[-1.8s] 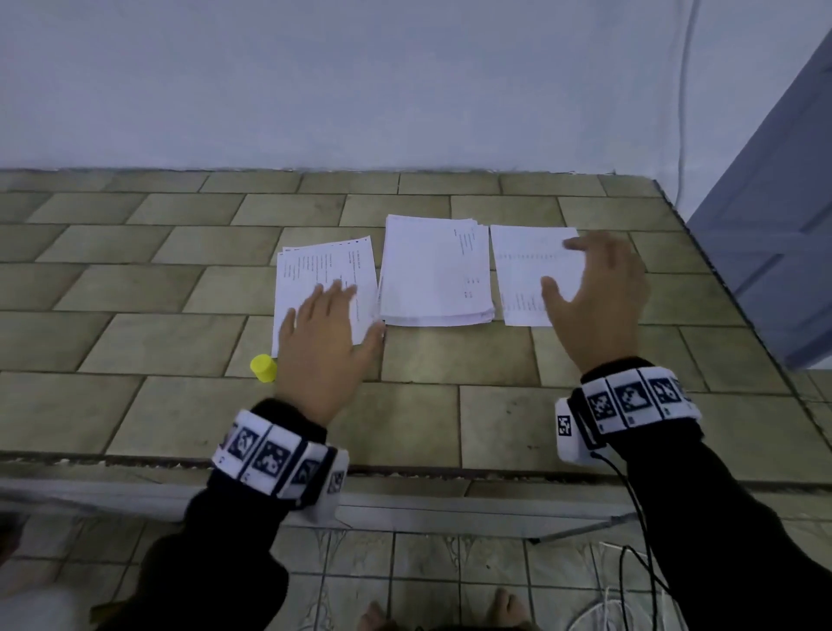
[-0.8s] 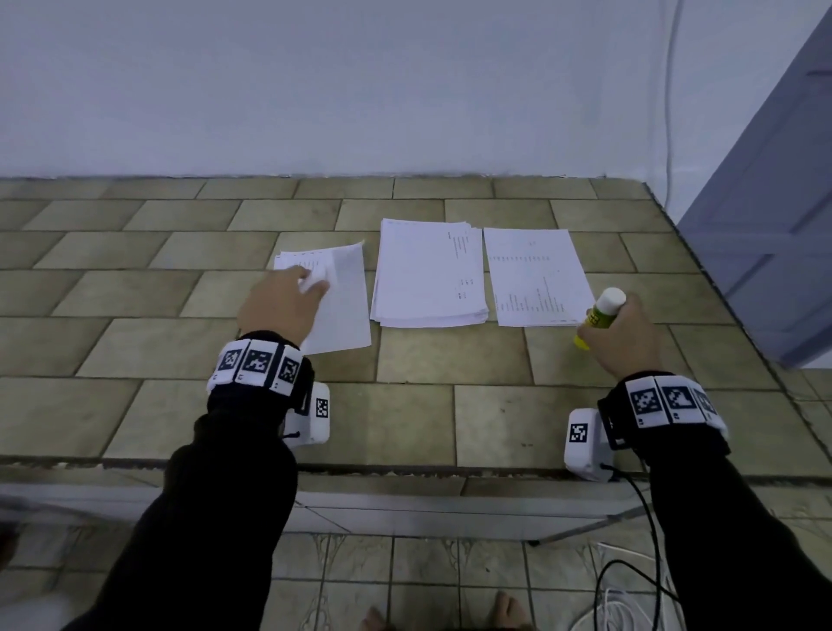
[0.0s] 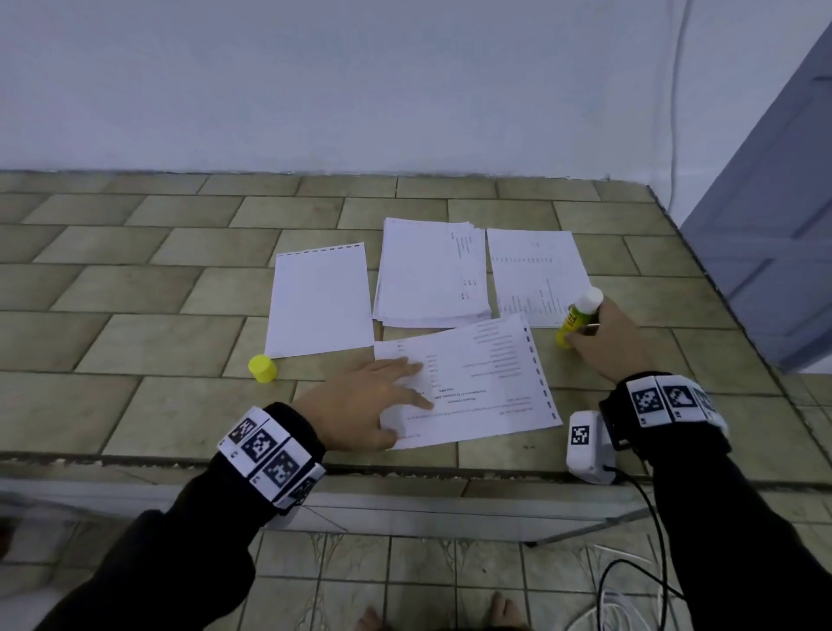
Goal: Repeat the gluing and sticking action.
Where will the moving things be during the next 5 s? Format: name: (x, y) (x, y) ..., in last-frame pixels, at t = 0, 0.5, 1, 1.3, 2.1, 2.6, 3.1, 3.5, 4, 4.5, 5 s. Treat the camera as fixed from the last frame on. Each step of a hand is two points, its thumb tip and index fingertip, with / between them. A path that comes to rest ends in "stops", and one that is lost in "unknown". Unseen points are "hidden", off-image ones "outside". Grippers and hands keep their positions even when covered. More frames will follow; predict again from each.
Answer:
yellow glue stick: (578, 319) (496, 317) (420, 327) (394, 327) (540, 325) (398, 360) (482, 367) (541, 366) (392, 420) (497, 407) (507, 387)
printed sheet with punched edge: (465, 383) (461, 394) (461, 404) stops
left hand: (401, 428)/(434, 397) (402, 394)/(381, 344) (407, 410)/(390, 360) (410, 410)/(388, 363) (411, 412)/(387, 362) (413, 411)/(382, 355) (409, 411)/(381, 359) (387, 398)/(383, 356) (380, 404)/(382, 375) (381, 399)/(381, 366) (377, 395)/(383, 362)
right hand: (565, 334)/(576, 310) (496, 334)/(499, 314) (414, 338)/(424, 325) (388, 335)/(399, 324) (528, 326)/(543, 320) (387, 377)/(404, 377) (472, 380)/(480, 379) (528, 378)/(537, 372) (385, 436)/(388, 417) (482, 423)/(489, 420) (496, 407)/(508, 400)

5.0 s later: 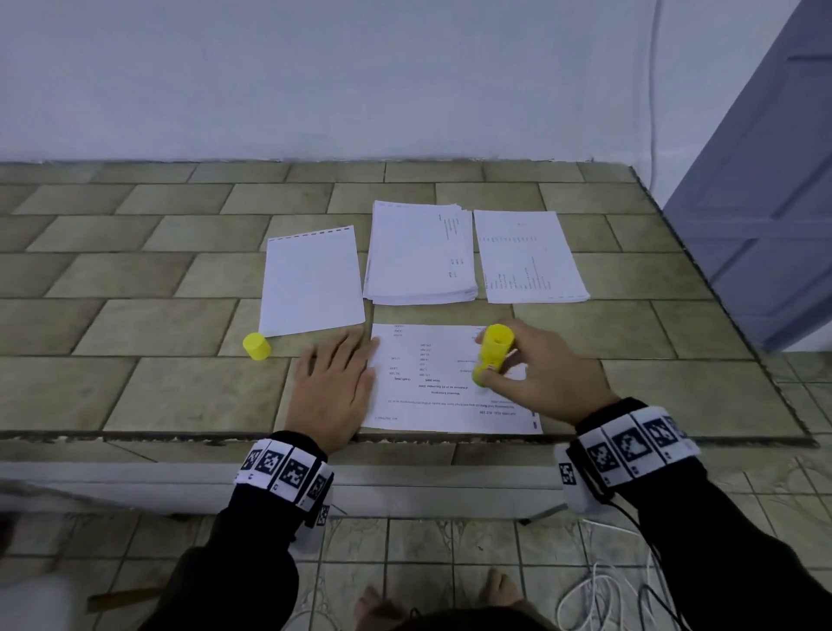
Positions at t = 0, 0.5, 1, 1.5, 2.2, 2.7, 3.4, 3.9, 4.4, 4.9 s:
yellow glue stick: (491, 354) (377, 378) (396, 310) (450, 376) (473, 313) (517, 370) (517, 300) (555, 304) (588, 294) (589, 285)
left hand: (368, 367)/(374, 339) (372, 373)/(375, 344) (375, 369)/(372, 341) (399, 385)/(369, 339) (398, 382)/(368, 338) (397, 385)/(369, 335) (398, 384)/(369, 337) (398, 384)/(368, 340) (395, 379)/(367, 342) (390, 379)/(367, 336)
right hand: (482, 373)/(492, 366) (372, 394)/(362, 366) (391, 325)/(400, 313) (442, 393)/(443, 380) (470, 333)/(479, 326) (511, 390)/(500, 370) (506, 317)/(509, 285) (550, 320)/(559, 302) (571, 308)/(600, 291) (495, 278)/(502, 261)

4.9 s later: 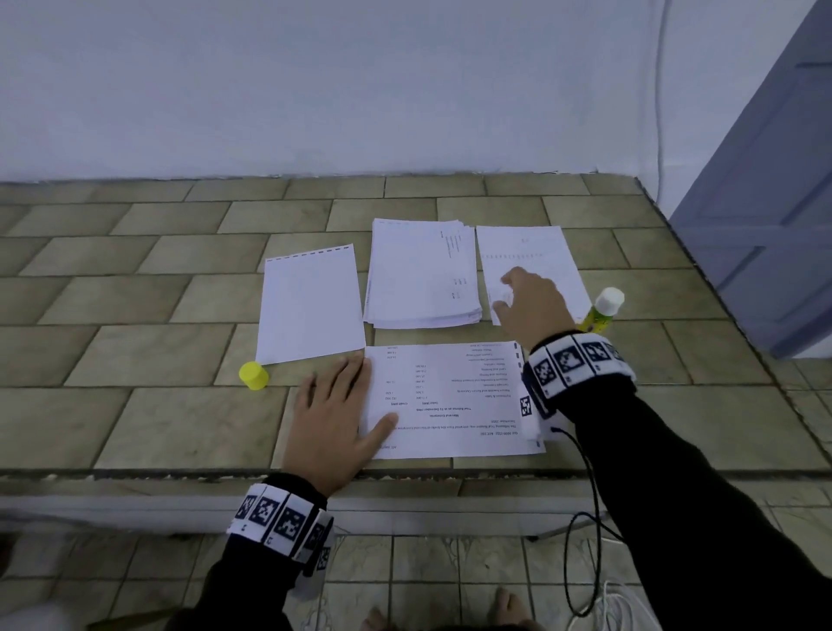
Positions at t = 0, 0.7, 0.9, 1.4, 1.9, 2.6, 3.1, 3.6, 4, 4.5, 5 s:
printed sheet with list and number column: (530, 273) (530, 273) (530, 273) (528, 269) (527, 270) (413, 316) (441, 364) (447, 390) (449, 395) stops
left hand: (391, 409)/(367, 362) (391, 410)/(366, 362) (391, 410)/(368, 361) (391, 410)/(368, 360) (391, 409)/(368, 361) (292, 329)/(328, 319) (374, 383)/(378, 348) (377, 391)/(385, 379) (379, 399)/(383, 383) (382, 402)/(385, 385) (382, 405)/(385, 387)
right hand: (499, 299)/(506, 281) (503, 312)/(522, 312) (503, 307)/(530, 292) (498, 293)/(525, 302) (513, 285)/(521, 274) (472, 334)/(462, 305) (524, 367)/(509, 348) (515, 401)/(506, 371) (518, 406)/(505, 376) stops

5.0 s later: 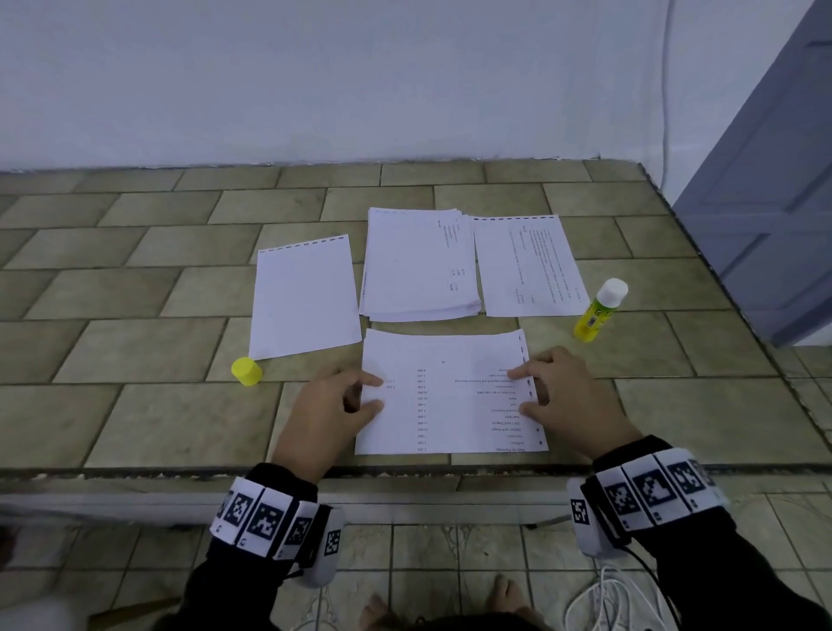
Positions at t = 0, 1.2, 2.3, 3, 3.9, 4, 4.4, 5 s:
printed sheet with list and number column: (450, 392) (449, 395) (459, 407) (445, 288) (416, 260) stops
left hand: (379, 401)/(382, 382) (412, 377)/(403, 337) (428, 384)/(400, 339) (413, 371)/(383, 319) (425, 385)/(407, 346) (420, 382)/(407, 347) (335, 296)/(322, 285) (328, 322)/(296, 310)
right hand: (520, 404)/(507, 372) (489, 377)/(500, 334) (505, 368)/(503, 345) (530, 258)/(525, 263) (466, 286)/(475, 272) (464, 275)/(473, 262) (556, 260)/(620, 222) (580, 322)/(601, 301)

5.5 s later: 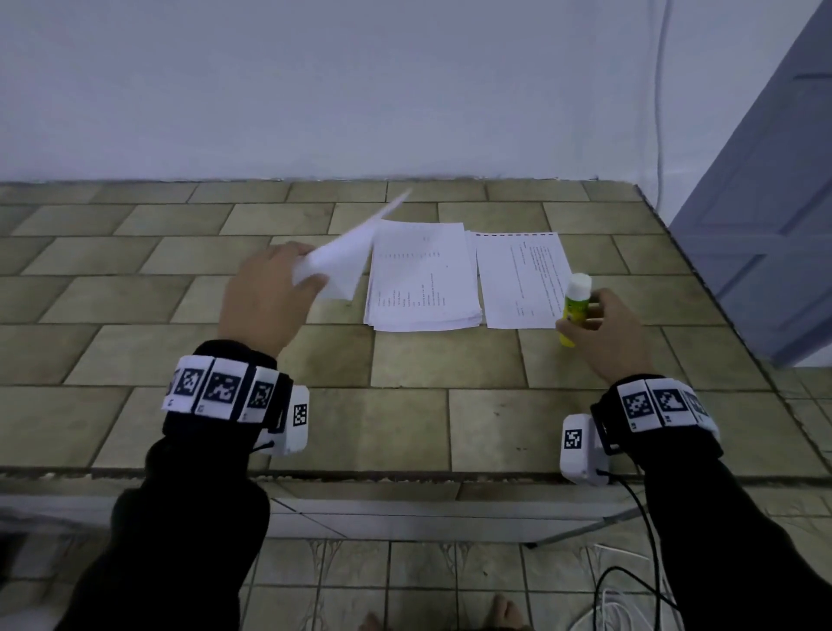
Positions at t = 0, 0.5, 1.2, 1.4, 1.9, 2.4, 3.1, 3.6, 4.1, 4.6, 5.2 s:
yellow glue stick: (575, 310) (553, 300) (416, 332) (379, 336) (419, 338) (514, 330) (395, 371) (522, 367) (366, 422) (486, 425) (420, 423)
blank white sheet with punched edge: (341, 255) (440, 411) stops
left hand: (322, 273)/(310, 251) (389, 419)/(422, 388) (385, 403)/(358, 356) (388, 402)/(357, 357) (387, 403)/(355, 357) (385, 403)/(359, 356) (400, 415)/(362, 358) (377, 398)/(364, 358) (363, 405)/(363, 363) (358, 393)/(363, 364) (360, 393)/(364, 362)
right hand: (558, 320)/(576, 302) (542, 314)/(552, 294) (411, 345)/(424, 334) (374, 350)/(386, 336) (413, 348)/(426, 334) (507, 337)/(521, 334) (395, 381)/(400, 368) (511, 373)/(523, 373) (359, 436)/(357, 414) (477, 430)/(477, 417) (413, 432)/(416, 410)

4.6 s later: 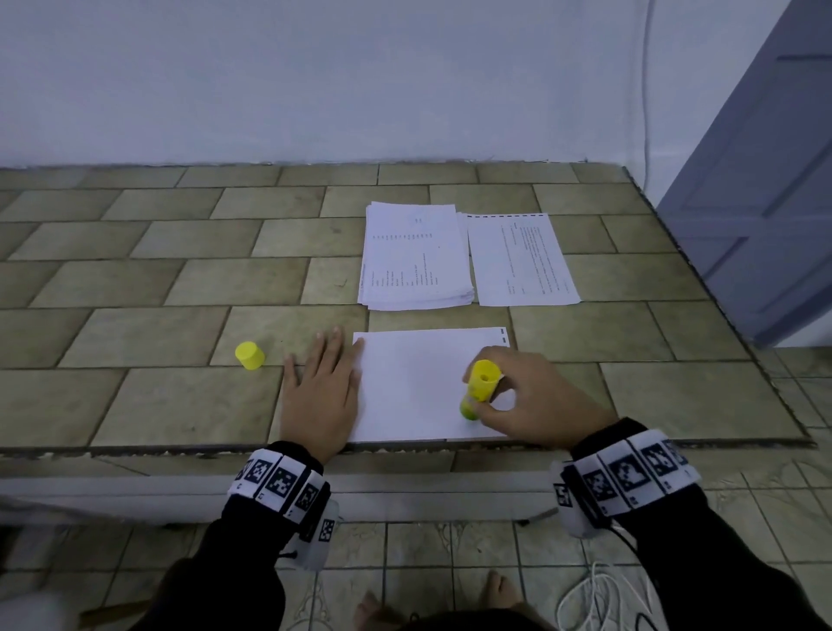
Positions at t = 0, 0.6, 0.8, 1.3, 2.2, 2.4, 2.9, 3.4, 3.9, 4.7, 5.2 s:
yellow glue stick: (480, 389) (415, 389) (369, 394) (375, 318) (427, 377) (429, 334) (478, 355) (504, 355) (513, 309) (585, 301) (586, 297)
left hand: (354, 369)/(359, 343) (357, 369)/(360, 341) (364, 378)/(362, 340) (354, 369)/(362, 343) (402, 394)/(360, 338) (403, 396)/(359, 338) (401, 396)/(357, 337) (402, 396)/(358, 338) (402, 394)/(359, 338) (387, 386)/(357, 340) (383, 381)/(356, 334)
right hand: (471, 400)/(471, 387) (409, 402)/(412, 382) (366, 406)/(366, 389) (373, 331)/(377, 316) (417, 395)/(423, 379) (422, 354)/(429, 342) (471, 373)/(470, 357) (495, 372)/(488, 357) (499, 321)/(503, 290) (574, 311)/(599, 294) (487, 279)/(494, 259)

